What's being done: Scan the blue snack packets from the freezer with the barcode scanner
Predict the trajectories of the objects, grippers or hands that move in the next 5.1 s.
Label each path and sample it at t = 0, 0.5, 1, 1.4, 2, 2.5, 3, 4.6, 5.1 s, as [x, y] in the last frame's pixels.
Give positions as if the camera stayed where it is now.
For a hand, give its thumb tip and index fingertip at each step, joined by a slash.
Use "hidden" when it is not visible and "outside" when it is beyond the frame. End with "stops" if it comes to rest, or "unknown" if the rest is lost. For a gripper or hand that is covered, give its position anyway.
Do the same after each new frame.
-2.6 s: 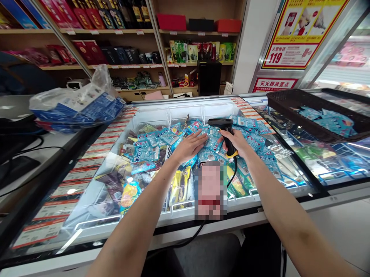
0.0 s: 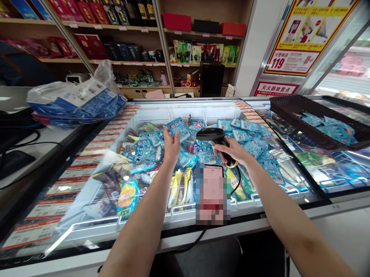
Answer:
blue snack packet: [177, 130] [163, 137] [156, 140] [156, 140] [156, 140] [156, 140] [156, 140] hidden hidden
blue snack packet: hidden hidden hidden [185, 139] [184, 137] [175, 132] hidden hidden [160, 138]
left hand: [178, 133]/[173, 128] [165, 136]/[156, 128] [188, 140]/[191, 134] [190, 140]/[185, 135] [190, 141]/[178, 130] [174, 132]/[168, 131] unknown

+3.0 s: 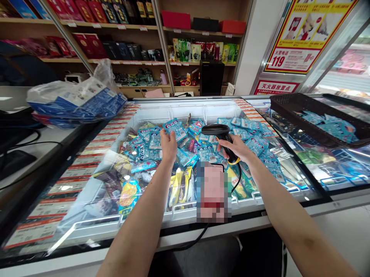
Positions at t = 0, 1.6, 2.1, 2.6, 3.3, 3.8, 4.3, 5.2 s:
blue snack packet: hidden hidden hidden [200, 148] [191, 137] [184, 132] [183, 132] [173, 136]

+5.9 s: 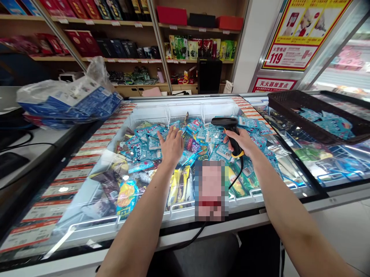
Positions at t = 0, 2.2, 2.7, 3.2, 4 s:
black and yellow barcode scanner: [230, 129] [220, 135] [220, 137] [222, 134] [225, 131]
blue snack packet: hidden [180, 127] [181, 127] [182, 127] [162, 134]
left hand: [182, 139]/[186, 133] [182, 130]/[176, 128] unknown
right hand: [226, 132]/[225, 134] [219, 142]/[220, 146] [218, 143]/[220, 147] [218, 140]/[220, 144] [221, 137]/[220, 138]

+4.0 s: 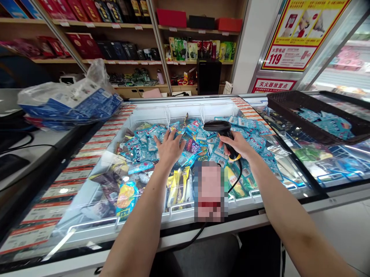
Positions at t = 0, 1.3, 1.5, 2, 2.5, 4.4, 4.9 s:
blue snack packet: hidden [194, 135] [194, 135] [193, 135] [184, 131] [177, 126] [176, 126]
left hand: [184, 141]/[183, 135] [203, 138]/[202, 134] [200, 136]/[198, 132] [201, 141]/[192, 131] [180, 130]/[175, 126] [176, 130]/[173, 129] unknown

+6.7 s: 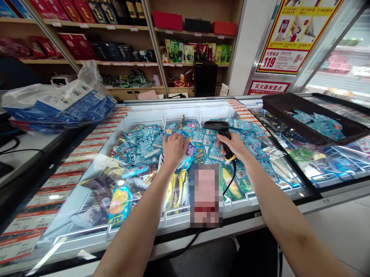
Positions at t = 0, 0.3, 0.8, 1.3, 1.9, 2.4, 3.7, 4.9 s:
black and yellow barcode scanner: [223, 132] [223, 131] [224, 131] [219, 134] [217, 136] [216, 137] [220, 132] [228, 128]
blue snack packet: [188, 132] [188, 132] [190, 133] [178, 127] [175, 128] [176, 128] hidden [171, 139]
left hand: [188, 139]/[186, 137] [197, 137]/[191, 137] [193, 139]/[188, 134] [179, 134]/[174, 132] stops
right hand: [218, 136]/[219, 138] [218, 136]/[219, 138] [218, 136]/[219, 137] [215, 140]/[215, 141] [213, 143]/[214, 143] [213, 144]/[213, 145] [217, 138]/[216, 139] [224, 132]/[223, 134]

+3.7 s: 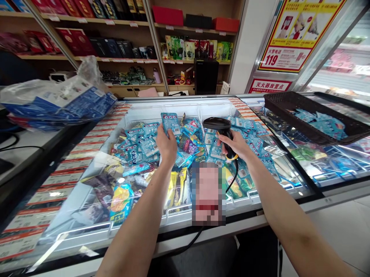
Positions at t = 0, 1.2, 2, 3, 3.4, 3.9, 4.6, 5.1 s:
black and yellow barcode scanner: [223, 130] [231, 126] [229, 128] [221, 134] [221, 133] [224, 130] stops
blue snack packet: hidden [199, 144] [179, 127] [175, 126] [174, 126] [160, 134] stops
right hand: [220, 136]/[219, 137] [226, 131]/[225, 132] [225, 132]/[224, 134] [218, 142]/[218, 143] [219, 141]/[219, 142] [221, 137]/[221, 138] stops

